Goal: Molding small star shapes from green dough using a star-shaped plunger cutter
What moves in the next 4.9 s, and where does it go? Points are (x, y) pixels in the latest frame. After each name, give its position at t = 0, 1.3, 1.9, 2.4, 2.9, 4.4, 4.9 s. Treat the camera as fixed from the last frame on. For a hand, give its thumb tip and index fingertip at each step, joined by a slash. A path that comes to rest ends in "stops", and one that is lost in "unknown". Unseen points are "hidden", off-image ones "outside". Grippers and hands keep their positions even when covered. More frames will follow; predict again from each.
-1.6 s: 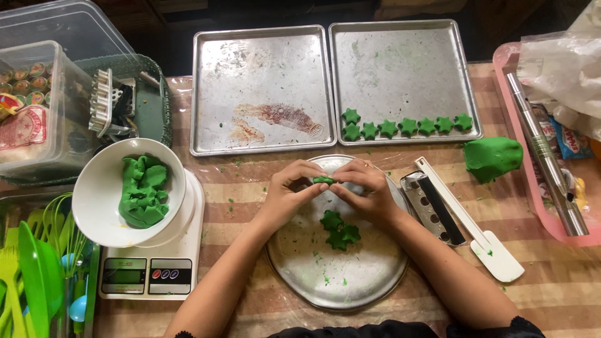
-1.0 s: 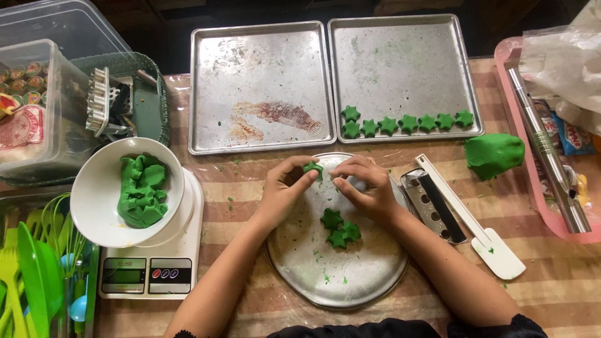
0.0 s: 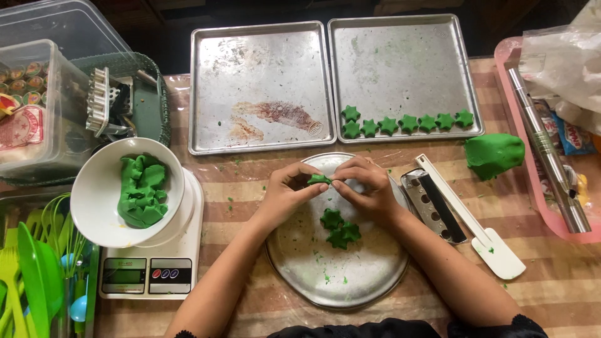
right hand: (332, 182)/(332, 180) (341, 175)/(338, 179) (341, 172)/(338, 180) (331, 183)/(333, 180) stops

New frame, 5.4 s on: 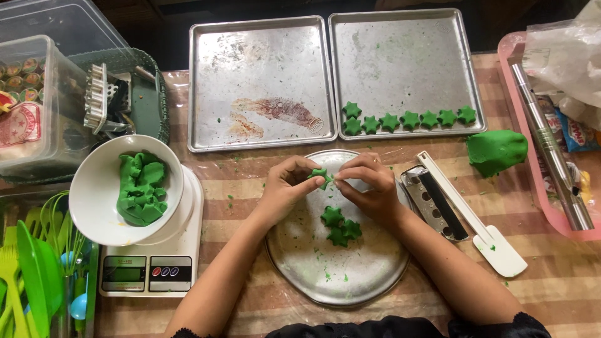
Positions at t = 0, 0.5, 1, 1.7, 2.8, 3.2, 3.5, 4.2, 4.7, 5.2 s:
left hand: (323, 180)/(320, 166) (323, 180)/(319, 166) (323, 180)/(320, 166) (323, 182)/(319, 168) (326, 184)/(322, 172) (326, 184)/(321, 171) (326, 184)/(322, 166) (317, 174)/(319, 161) (318, 174)/(316, 154) (321, 178)/(321, 161)

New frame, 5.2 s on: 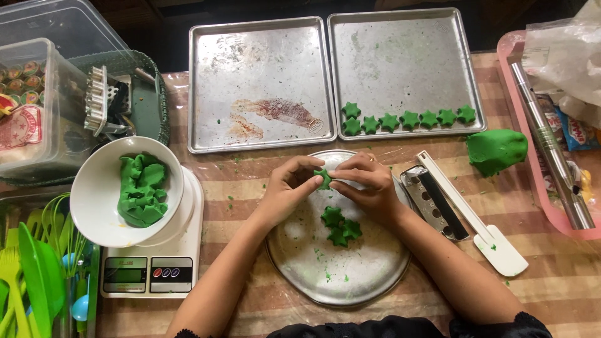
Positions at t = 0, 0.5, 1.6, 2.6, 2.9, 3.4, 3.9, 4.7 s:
green dough star: (323, 177) (323, 180) (324, 176) (331, 169) (332, 171) (335, 173) stops
left hand: (321, 178)/(321, 161) (322, 181)/(323, 163) (321, 179)/(318, 161) (322, 173)/(320, 161) (324, 174)/(324, 166) (329, 181)/(327, 173) (328, 178)/(327, 170) (319, 169)/(321, 174)
right hand: (331, 182)/(330, 177) (332, 183)/(331, 182) (327, 188)/(327, 171) (337, 174)/(337, 157) (337, 175)/(338, 155) (344, 172)/(338, 155) stops

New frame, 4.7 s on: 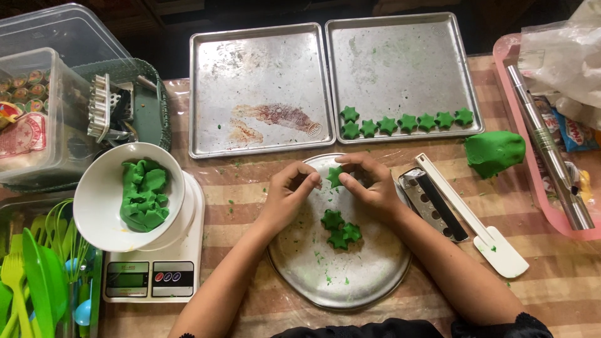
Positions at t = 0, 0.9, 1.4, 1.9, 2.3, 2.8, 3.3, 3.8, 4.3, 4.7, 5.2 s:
green dough star: (335, 177) (330, 173) (330, 175) (330, 175) (329, 172) (329, 175) (384, 96) (366, 108) stops
left hand: (317, 172)/(320, 177) (325, 180)/(319, 171) (326, 183)/(321, 173) (326, 183)/(324, 170) (324, 180)/(321, 171) (325, 181)/(324, 170) (309, 168)/(315, 159) (309, 170)/(315, 163) stops
right hand: (343, 174)/(338, 157) (333, 176)/(334, 168) (332, 180)/(334, 169) (330, 180)/(334, 172) (332, 180)/(334, 173) (332, 180)/(332, 175) (386, 94)/(390, 87) (369, 105)/(369, 101) (364, 112)/(367, 99) (347, 149)/(345, 136) (352, 248)/(349, 224)

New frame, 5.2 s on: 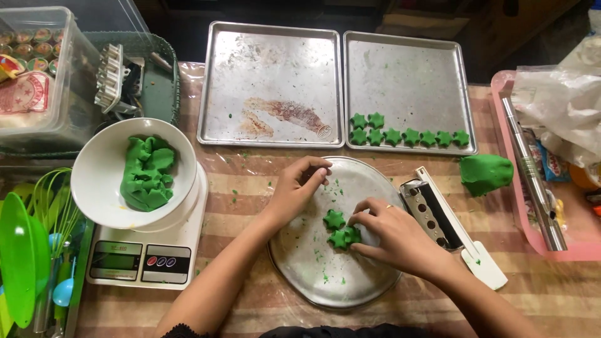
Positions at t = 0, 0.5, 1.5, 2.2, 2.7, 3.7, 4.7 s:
green dough star: (351, 234) (344, 184) (335, 175) stops
left hand: (323, 170)/(330, 164) (331, 173)/(336, 166) (339, 177)/(338, 167) (334, 177)/(333, 168) stops
right hand: (357, 249)/(355, 225) (342, 195)/(349, 181) (348, 178)/(345, 174) (352, 171)/(347, 171) (346, 183)/(347, 170) (350, 172)/(349, 168) (343, 182)/(345, 177)

